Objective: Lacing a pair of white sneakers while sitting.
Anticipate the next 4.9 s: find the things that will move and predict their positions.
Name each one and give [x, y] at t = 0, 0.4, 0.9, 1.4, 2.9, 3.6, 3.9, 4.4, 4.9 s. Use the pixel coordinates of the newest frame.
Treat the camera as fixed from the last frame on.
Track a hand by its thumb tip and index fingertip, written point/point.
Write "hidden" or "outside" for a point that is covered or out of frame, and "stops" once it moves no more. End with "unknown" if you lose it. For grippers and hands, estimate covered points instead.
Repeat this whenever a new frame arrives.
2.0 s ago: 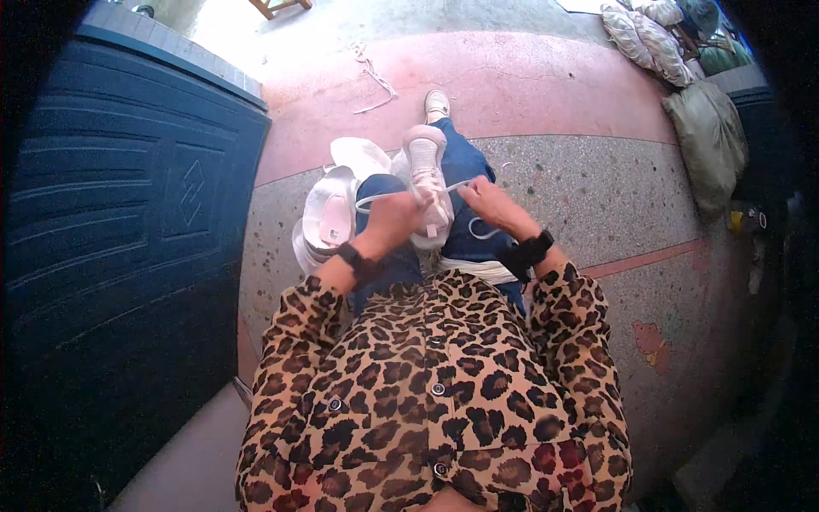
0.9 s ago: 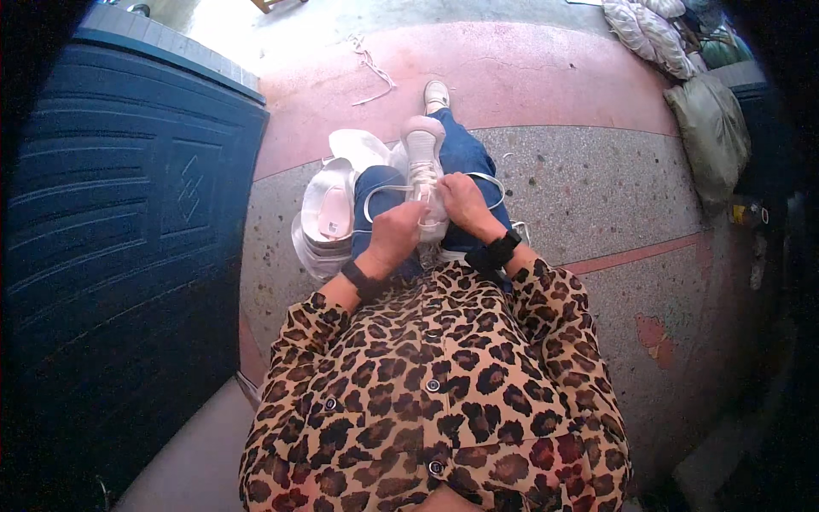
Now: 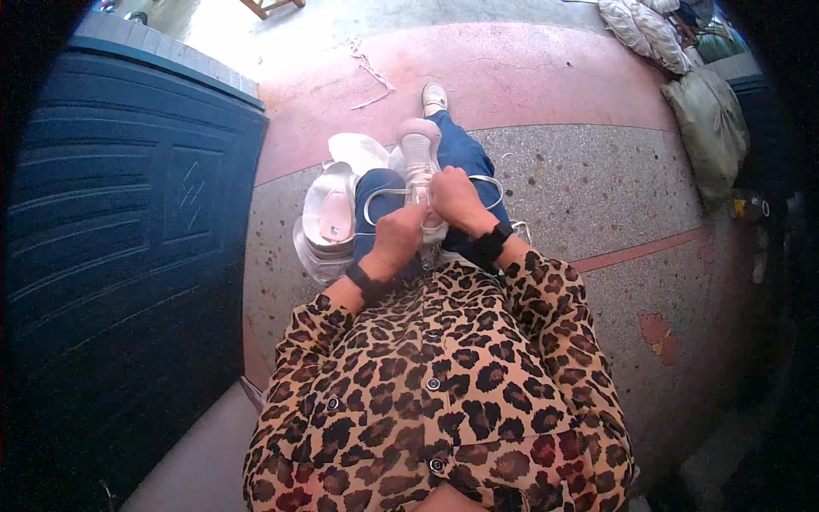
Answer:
left hand: [421, 217]/[426, 208] [415, 222]/[422, 213] [425, 225]/[427, 223] [397, 188]/[389, 176] [378, 196]/[380, 195] [337, 200]/[338, 199] [397, 220]/[397, 215] [391, 204]/[393, 203] [392, 196]/[392, 202]
right hand: [432, 189]/[439, 193] [435, 188]/[441, 195] [429, 189]/[427, 186] [431, 201]/[422, 193] [462, 187]/[456, 179] [523, 186]/[523, 181] [470, 222]/[471, 222] [461, 204]/[461, 206] [453, 189]/[457, 190]

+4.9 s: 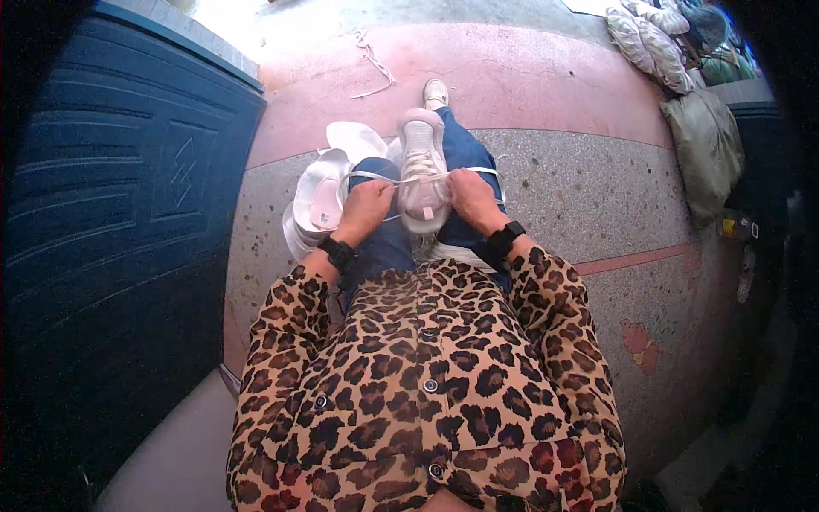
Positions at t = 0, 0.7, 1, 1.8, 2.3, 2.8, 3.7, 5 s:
white shoelace: [424, 178] [423, 178] [423, 178] [423, 176] [422, 176] [419, 170] [453, 178] [436, 176]
left hand: [390, 187]/[389, 193] [398, 187]/[397, 189] [400, 183]/[395, 182] [407, 189]/[400, 187] [398, 195]/[397, 190] [392, 178]/[394, 175] [393, 189]/[390, 186] [401, 184]/[401, 180]
right hand: [453, 185]/[456, 186] [445, 183]/[452, 182] [444, 185]/[454, 187] [441, 188]/[452, 189] [447, 191]/[447, 185] [436, 188]/[435, 184] [670, 150]/[661, 141] [576, 124]/[562, 122]

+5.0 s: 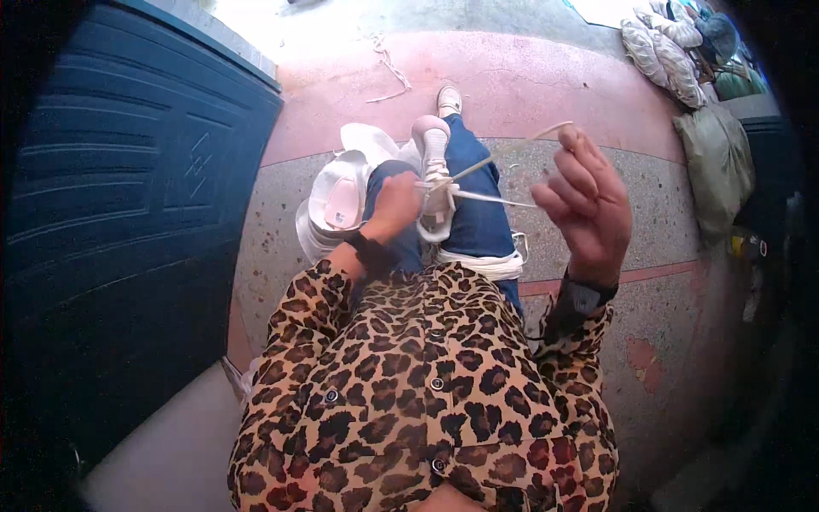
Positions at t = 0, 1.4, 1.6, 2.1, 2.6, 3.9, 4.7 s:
white shoelace: [450, 182] [451, 178] [445, 177] [458, 175] [441, 179] [433, 184] [435, 182]
left hand: [415, 188]/[414, 184] [413, 189]/[411, 188] [413, 184]/[411, 182] [458, 201]/[470, 184] [291, 101]/[292, 107] [404, 198]/[401, 204] [417, 202]/[415, 198]
right hand: [584, 139]/[570, 137] [525, 160]/[504, 162] [520, 160]/[496, 163] [523, 134]/[499, 140] [602, 151]/[594, 147] [457, 200]/[458, 199] [450, 203]/[459, 201]

